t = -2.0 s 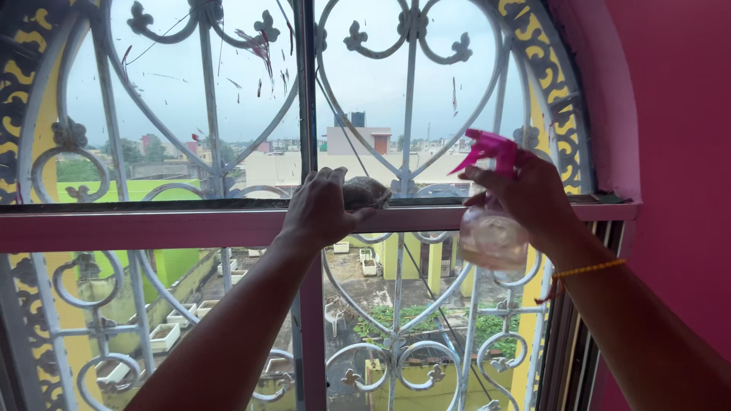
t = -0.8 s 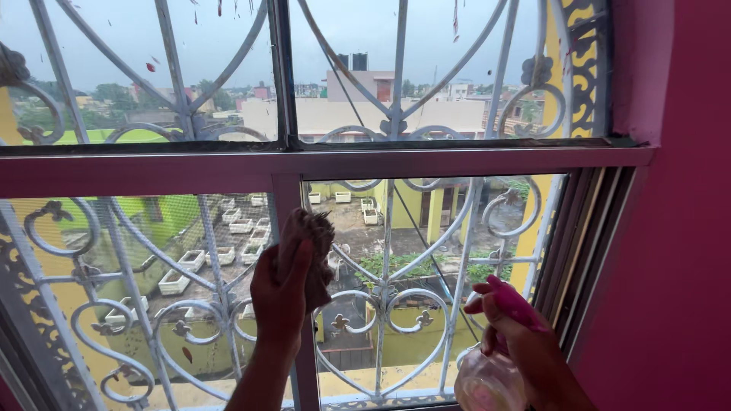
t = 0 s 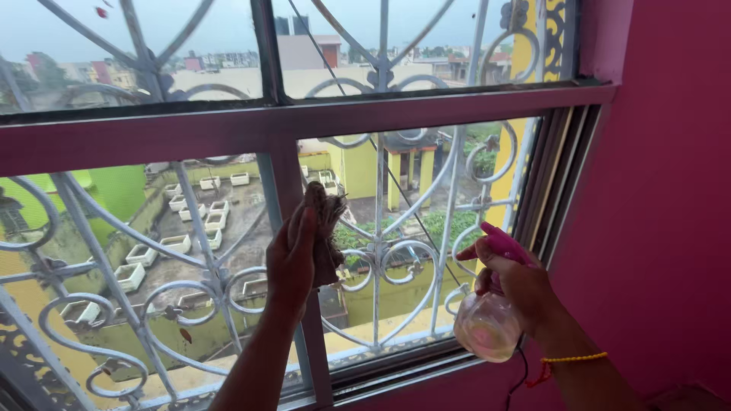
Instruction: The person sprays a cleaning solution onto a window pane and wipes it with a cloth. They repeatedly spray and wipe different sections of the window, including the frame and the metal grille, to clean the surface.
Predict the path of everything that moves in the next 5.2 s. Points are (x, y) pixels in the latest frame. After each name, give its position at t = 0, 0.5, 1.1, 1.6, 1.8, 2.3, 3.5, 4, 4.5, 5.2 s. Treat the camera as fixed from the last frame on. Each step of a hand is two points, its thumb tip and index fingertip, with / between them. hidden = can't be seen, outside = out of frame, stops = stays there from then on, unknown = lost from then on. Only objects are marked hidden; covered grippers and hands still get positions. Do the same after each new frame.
clear spray bottle with pink trigger: (491, 304) (529, 325) (554, 373) (572, 385) (583, 392) (525, 394) (626, 303) (588, 357) (496, 362) (499, 252)
frayed grey-brown cloth: (321, 233) (340, 260) (340, 302) (349, 313) (363, 311) (346, 315) (369, 250) (351, 310) (314, 277) (285, 136)
left hand: (306, 216)/(310, 204) (324, 239)/(332, 234) (326, 285)/(327, 277) (340, 295)/(346, 303) (356, 293)/(358, 300) (333, 294)/(341, 297) (372, 231)/(365, 230) (342, 284)/(343, 283) (303, 253)/(307, 253) (280, 99)/(289, 101)
right hand: (483, 241)/(479, 224) (503, 264)/(502, 250) (500, 330)/(489, 307) (531, 332)/(541, 353) (545, 338)/(548, 350) (487, 340)/(484, 336) (597, 245)/(587, 254) (564, 303)/(558, 308) (463, 307)/(456, 297) (469, 191)/(470, 185)

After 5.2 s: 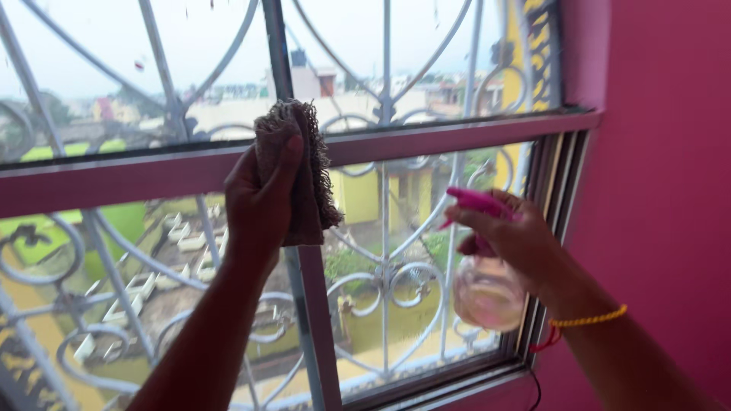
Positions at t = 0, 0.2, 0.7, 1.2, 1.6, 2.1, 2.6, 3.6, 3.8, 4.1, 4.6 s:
clear spray bottle with pink trigger: (488, 269) (488, 192) (438, 76) (422, 96) stops
frayed grey-brown cloth: (296, 174) (293, 138) (313, 151) (301, 138) (307, 157) (369, 174) (412, 244) (414, 260) (423, 264) (452, 265) (505, 189)
left hand: (292, 144)/(299, 144) (286, 99)/(294, 117) (297, 102)/(306, 113) (285, 93)/(285, 100) (292, 117)/(284, 114) (357, 137)/(354, 136) (393, 202)/(416, 210) (376, 238)/(398, 237) (379, 241)/(382, 238) (330, 182)/(311, 145) (326, 191)/(291, 152)
right hand: (459, 215)/(460, 210) (471, 126)/(465, 114) (421, 2)/(435, 7) (404, 38)/(400, 41) (399, 82)/(428, 37) (450, 91)/(444, 96) (416, 230)/(408, 237) (445, 224)/(430, 232) (445, 225)/(430, 242) (471, 237)/(462, 242) (485, 175)/(518, 169)

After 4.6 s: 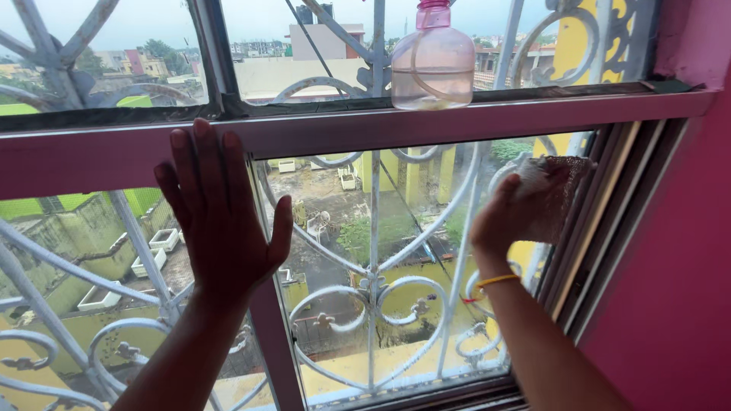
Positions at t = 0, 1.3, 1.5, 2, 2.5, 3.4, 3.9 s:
frayed grey-brown cloth: (544, 196) (381, 238) (537, 196) (326, 246) (465, 189) (411, 212) (533, 197)
left hand: (284, 196)/(225, 137) (253, 196)/(227, 143) (250, 189)/(226, 137) (242, 192)/(216, 145) (262, 243)/(254, 191) (254, 248)/(251, 196) (244, 255)/(249, 209)
right hand: (519, 175)/(565, 169) (357, 255)/(351, 227) (495, 198)/(550, 183) (312, 268)/(303, 231) (425, 180)/(488, 177) (380, 224)/(407, 187) (487, 217)/(532, 181)

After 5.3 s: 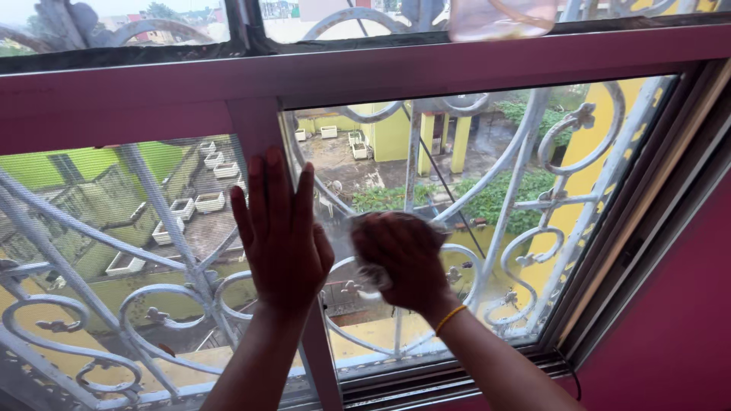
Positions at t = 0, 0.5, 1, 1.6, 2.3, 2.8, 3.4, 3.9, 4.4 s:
frayed grey-brown cloth: (394, 245) (570, 207) (573, 234) (356, 266) (574, 249) (359, 302) (524, 249) (523, 269) (358, 315)
left hand: (303, 216)/(306, 165) (294, 212)/(304, 165) (291, 209)/(271, 163) (295, 212)/(280, 163) (304, 221)/(280, 181) (321, 232)/(279, 188) (312, 232)/(278, 191) (328, 240)/(280, 202) (329, 240)/(289, 201)
right hand: (374, 263)/(360, 232) (527, 216)/(578, 181) (536, 220)/(593, 226) (328, 289)/(315, 255) (535, 233)/(576, 239) (340, 327)/(331, 300) (478, 263)/(515, 225) (486, 253)/(530, 254) (354, 328)/(331, 306)

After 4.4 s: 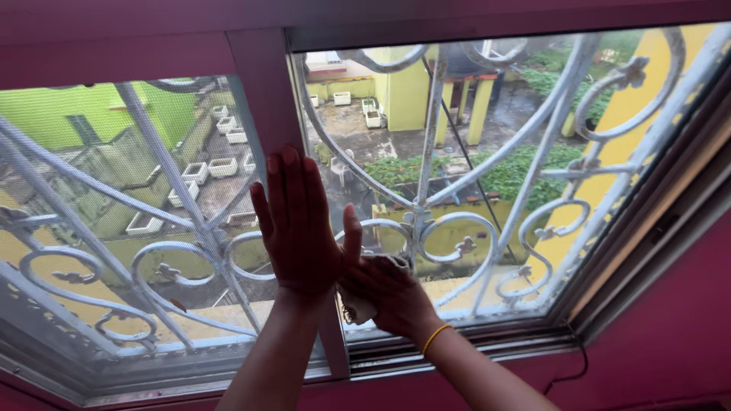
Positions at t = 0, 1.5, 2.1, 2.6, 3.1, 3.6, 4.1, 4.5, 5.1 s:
frayed grey-brown cloth: (370, 285) (381, 295) (568, 288) (389, 290) (487, 295) (540, 306) (418, 328) (380, 331) (555, 260)
left hand: (343, 205)/(303, 161) (339, 220)/(306, 179) (343, 220)/(303, 182) (336, 222)/(301, 181) (344, 225)/(312, 185) (343, 268)/(314, 244) (345, 271)/(318, 242) (352, 274)/(328, 244) (353, 259)/(315, 227)
right hand: (365, 298)/(343, 275) (381, 304)/(359, 280) (562, 267)/(565, 281) (355, 296)/(383, 269) (458, 294)/(489, 269) (559, 292)/(546, 295) (434, 310)/(423, 317) (402, 299)/(357, 297) (525, 238)/(558, 247)

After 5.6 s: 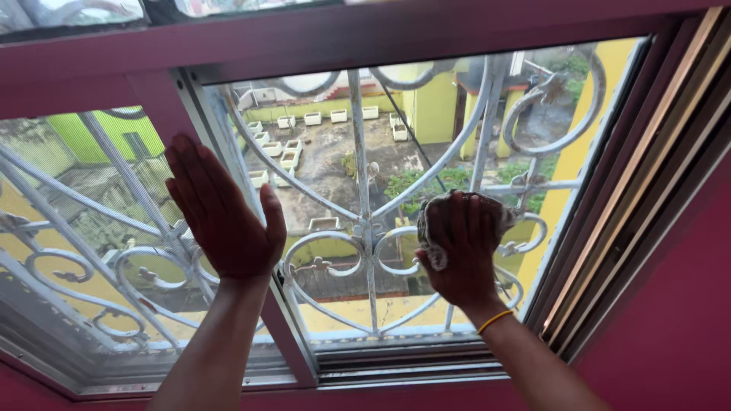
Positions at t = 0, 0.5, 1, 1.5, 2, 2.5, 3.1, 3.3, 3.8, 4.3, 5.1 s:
frayed grey-brown cloth: (463, 224) (434, 229) (540, 155) (402, 167) (326, 221) (297, 181) (501, 150) (395, 231) (341, 205) (483, 189) (552, 225)
left hand: (262, 186)/(200, 147) (255, 193)/(192, 152) (243, 176)/(193, 125) (242, 179)/(194, 126) (247, 180)/(202, 130) (254, 185)/(188, 131) (231, 184)/(171, 134) (230, 183)/(179, 132) (236, 185)/(193, 133) (231, 189)/(194, 137) (254, 224)/(217, 191)
right hand: (419, 253)/(443, 207) (396, 262)/(409, 210) (485, 153)/(557, 138) (357, 186)/(388, 136) (309, 243)/(294, 210) (274, 203)/(256, 172) (456, 142)/(521, 133) (376, 255)/(359, 223) (320, 228)/(323, 189) (435, 180)/(494, 168) (520, 205)/(576, 222)

